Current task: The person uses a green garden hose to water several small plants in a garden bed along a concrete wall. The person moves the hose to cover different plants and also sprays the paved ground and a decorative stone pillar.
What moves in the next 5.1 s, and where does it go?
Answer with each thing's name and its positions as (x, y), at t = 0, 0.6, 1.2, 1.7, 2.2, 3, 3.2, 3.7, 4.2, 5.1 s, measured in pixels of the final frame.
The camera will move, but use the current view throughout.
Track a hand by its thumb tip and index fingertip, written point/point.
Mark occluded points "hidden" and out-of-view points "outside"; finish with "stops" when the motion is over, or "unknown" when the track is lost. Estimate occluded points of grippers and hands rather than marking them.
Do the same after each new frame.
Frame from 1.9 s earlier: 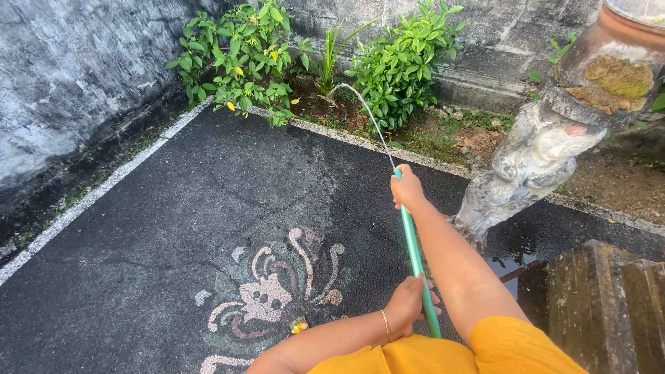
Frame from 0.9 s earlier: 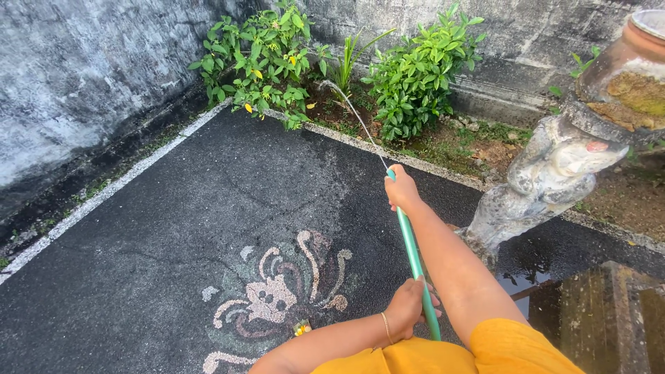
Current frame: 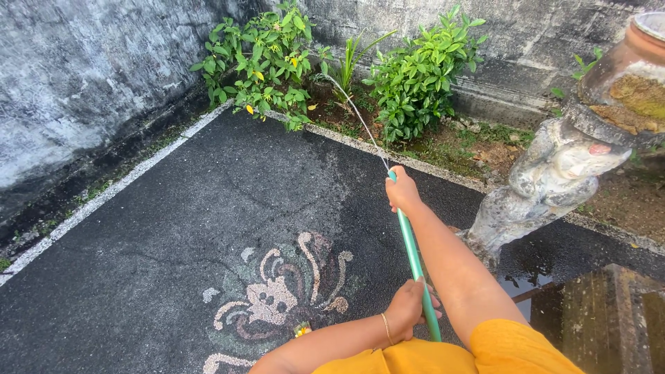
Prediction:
green garden hose: (412, 251) (411, 251) (411, 251) (409, 248) (410, 248) (413, 251) (416, 254) (424, 255) (426, 261) (437, 307)
left hand: (419, 277)/(430, 290) (420, 278)/(431, 290) (419, 277)/(431, 290) (418, 275)/(430, 289) (418, 274)/(428, 288) (416, 275)/(427, 287) (417, 277)/(428, 289) (423, 279)/(433, 292) (426, 284)/(435, 297) (442, 336)/(443, 350)
right hand: (390, 179)/(388, 176) (390, 180)/(389, 177) (389, 180)/(388, 176) (389, 177)/(387, 174) (389, 176)/(387, 172) (413, 176)/(412, 173) (428, 178)/(427, 174) (443, 178)/(444, 172) (437, 189)/(435, 187) (424, 244)/(425, 245)

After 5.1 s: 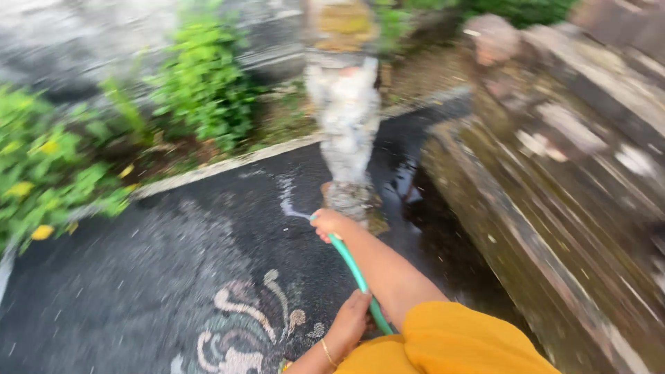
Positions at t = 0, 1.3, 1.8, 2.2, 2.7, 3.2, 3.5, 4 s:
green garden hose: (353, 267) outside outside outside outside outside outside outside
left hand: (367, 290)/(376, 298) outside outside outside outside outside outside outside
right hand: (313, 224)/(314, 225) (319, 373)/(313, 368) outside outside outside outside outside outside

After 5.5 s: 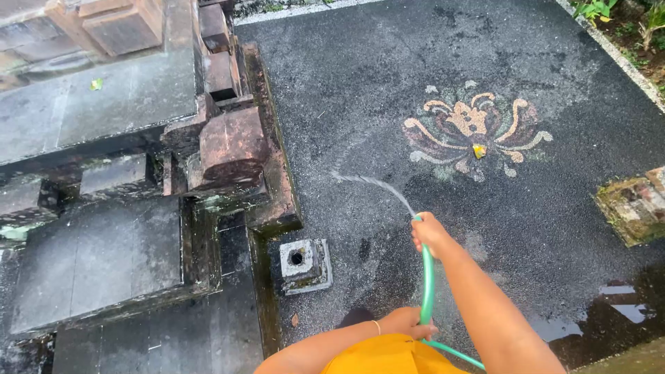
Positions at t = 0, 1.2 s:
green garden hose: (429, 275) (337, 323)
left hand: (436, 330)/(429, 339) outside
right hand: (413, 224)/(411, 224) (372, 246)/(380, 237)

